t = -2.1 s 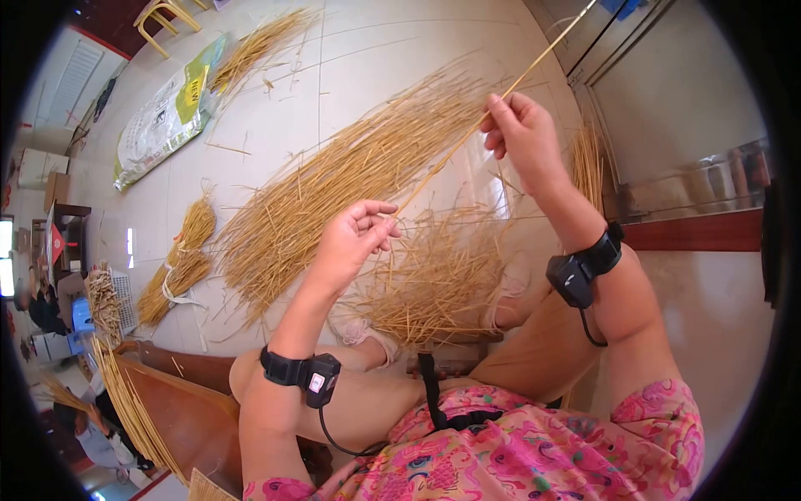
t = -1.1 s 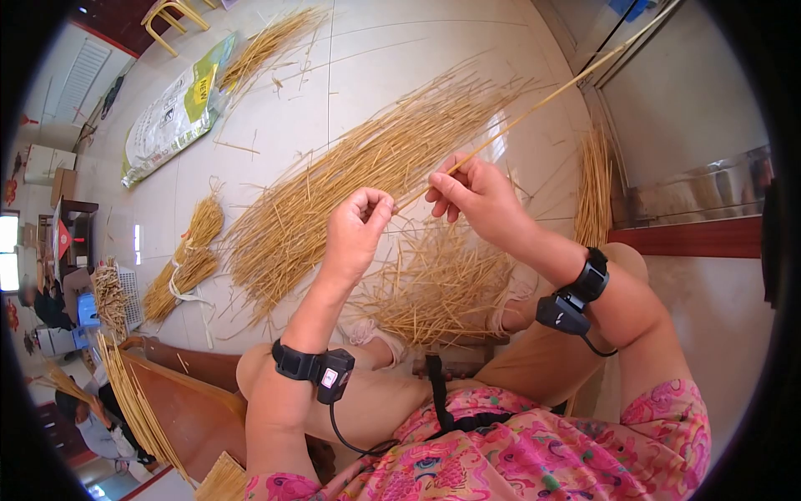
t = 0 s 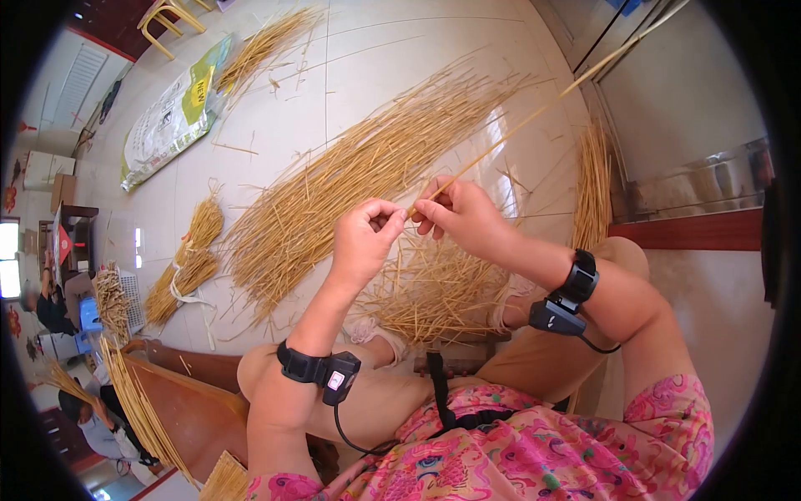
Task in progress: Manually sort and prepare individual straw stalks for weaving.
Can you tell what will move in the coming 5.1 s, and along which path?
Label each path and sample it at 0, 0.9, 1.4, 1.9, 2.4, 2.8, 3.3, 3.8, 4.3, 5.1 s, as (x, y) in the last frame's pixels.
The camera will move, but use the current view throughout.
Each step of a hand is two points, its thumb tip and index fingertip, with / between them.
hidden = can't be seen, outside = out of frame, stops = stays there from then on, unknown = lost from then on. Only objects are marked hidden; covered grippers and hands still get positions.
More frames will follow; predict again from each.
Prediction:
long straw stalk: (504, 138) (465, 141) (504, 157) (462, 159) (462, 159) (460, 159) (463, 160) (470, 157) (481, 155) (466, 139)
left hand: (404, 214)/(403, 215) (405, 219)/(405, 220) (367, 207)/(367, 208) (408, 234)/(414, 231) (411, 231)/(414, 229) (410, 230)/(409, 227) (409, 232)/(409, 232) (409, 227)/(409, 226) (384, 230)/(379, 226) (399, 230)/(395, 228)
right hand: (418, 203)/(423, 208) (415, 209)/(421, 213) (417, 206)/(422, 208) (432, 214)/(434, 208) (426, 219)/(425, 214) (424, 219)/(425, 215) (422, 223)/(423, 220) (421, 223)/(422, 221) (423, 210)/(426, 208) (427, 184)/(426, 183)

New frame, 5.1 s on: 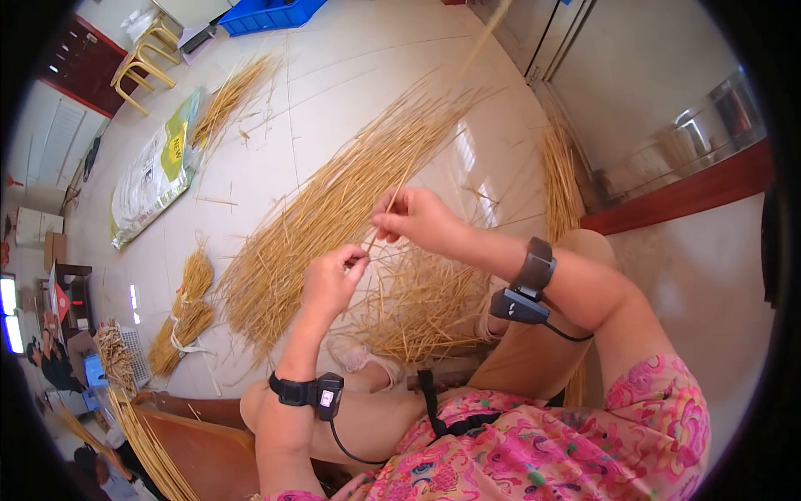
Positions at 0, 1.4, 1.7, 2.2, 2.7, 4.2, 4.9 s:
long straw stalk: (409, 169) (410, 170) (408, 178) (407, 197) (416, 193) (426, 173) (410, 178)
left hand: (363, 261)/(360, 260) (351, 238)/(357, 232) (345, 235)/(351, 236) (336, 229)/(341, 229) (366, 252)/(362, 248) (347, 239)/(340, 224) (359, 255)/(359, 251)
right hand: (377, 216)/(378, 216) (383, 201)/(369, 204) (377, 210)/(363, 218) (366, 237)/(365, 239) (374, 237)/(374, 238) (387, 198)/(387, 202) (374, 229)/(376, 234)

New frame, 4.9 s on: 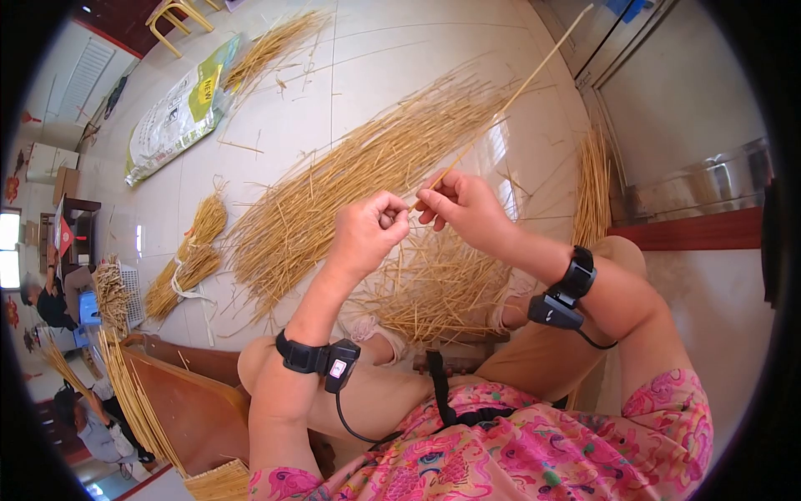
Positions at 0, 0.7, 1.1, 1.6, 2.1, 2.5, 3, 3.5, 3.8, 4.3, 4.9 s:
long straw stalk: (471, 147) (473, 170) (472, 161) (448, 161) (449, 163) (453, 164) (454, 162) (461, 176) (455, 157) (460, 162) (611, 59)
left hand: (401, 217)/(401, 213) (397, 215)/(397, 213) (370, 211)/(365, 212) (414, 222)/(407, 215) (411, 221)/(413, 222) (405, 218)/(408, 215) (405, 223)/(407, 223) (385, 208)/(384, 207) (378, 210)/(376, 203) (404, 211)/(407, 208) (362, 198)/(347, 180)
right hand: (424, 192)/(425, 198) (418, 204)/(417, 209) (427, 189)/(428, 192) (430, 198)/(424, 199) (420, 207)/(418, 207) (421, 204)/(417, 205) (416, 211)/(412, 211) (418, 205)/(413, 207) (430, 180)/(425, 183) (421, 201)/(417, 201) (616, 57)/(611, 53)

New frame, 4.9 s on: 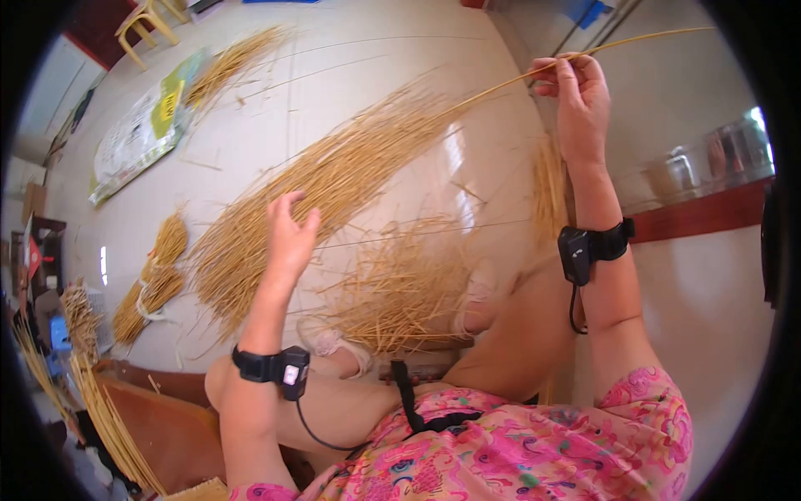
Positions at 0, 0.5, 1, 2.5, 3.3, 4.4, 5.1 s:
long straw stalk: (557, 63) (684, 154) (590, 241) hidden hidden hidden hidden
long straw stalk: hidden hidden hidden hidden hidden (385, 175) (447, 99)
left hand: (315, 212)/(300, 195) (332, 218)/(321, 195) (337, 223)/(325, 200) (318, 275)/(317, 272) (317, 250)/(314, 246) (314, 246)/(312, 242) (296, 224)/(308, 215)
right hand: (562, 60)/(556, 57) (689, 143)/(692, 139) (586, 259)/(590, 257) (383, 264)/(388, 256) (393, 250)/(397, 237) (344, 250)/(344, 256) (477, 75)/(464, 84)

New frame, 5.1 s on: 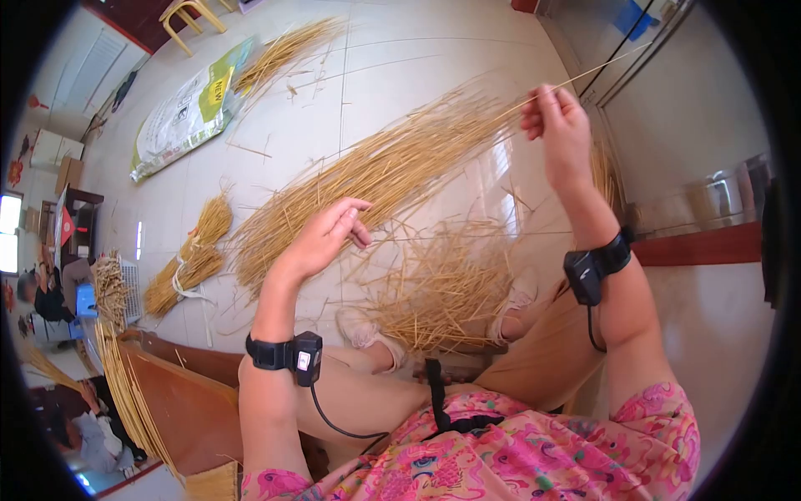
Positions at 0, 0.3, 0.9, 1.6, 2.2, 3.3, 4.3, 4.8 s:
long straw stalk: (513, 109) (510, 126) (498, 131) (507, 138) (532, 114) (499, 126) (622, 126) (646, 254)
left hand: (357, 217)/(369, 209) (368, 218)/(374, 218) (423, 220)/(420, 205) (386, 202)/(381, 207) (362, 272)/(360, 262) (412, 228)/(414, 209) (355, 260)/(350, 261) (357, 270)/(355, 260)
right hand: (542, 89)/(529, 96) (543, 98)/(532, 105) (446, 175)/(445, 186) (456, 168)/(454, 179) (535, 101)/(525, 118) (488, 127)/(485, 143) (629, 113)/(625, 117) (632, 276)/(635, 272)

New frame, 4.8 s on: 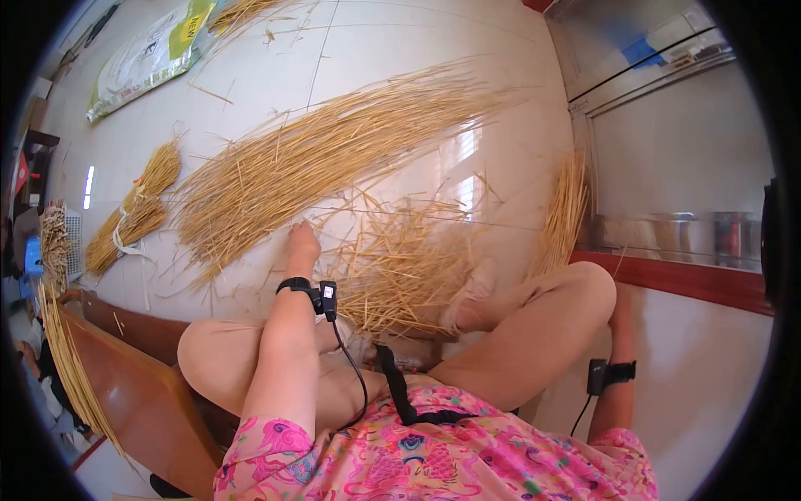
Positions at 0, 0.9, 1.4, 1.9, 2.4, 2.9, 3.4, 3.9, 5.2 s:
long straw stalk: hidden hidden (465, 153) (498, 129) (499, 124) (495, 129) (491, 134) (492, 131) (506, 139)
left hand: (310, 239)/(308, 227) (343, 241)/(341, 239) (368, 242)/(373, 245) (385, 270)/(388, 263) (380, 237)/(382, 239) (343, 201)/(352, 207) (329, 187)/(333, 189) (360, 218)/(358, 219) (389, 299)/(393, 278)
right hand: (600, 289)/(603, 286) (637, 205)/(631, 205) (474, 162)/(472, 179) (478, 148)/(471, 161) (481, 137)/(474, 155) (468, 144)/(457, 161) (485, 133)/(469, 149) (478, 132)/(469, 146) (437, 178)/(437, 185)

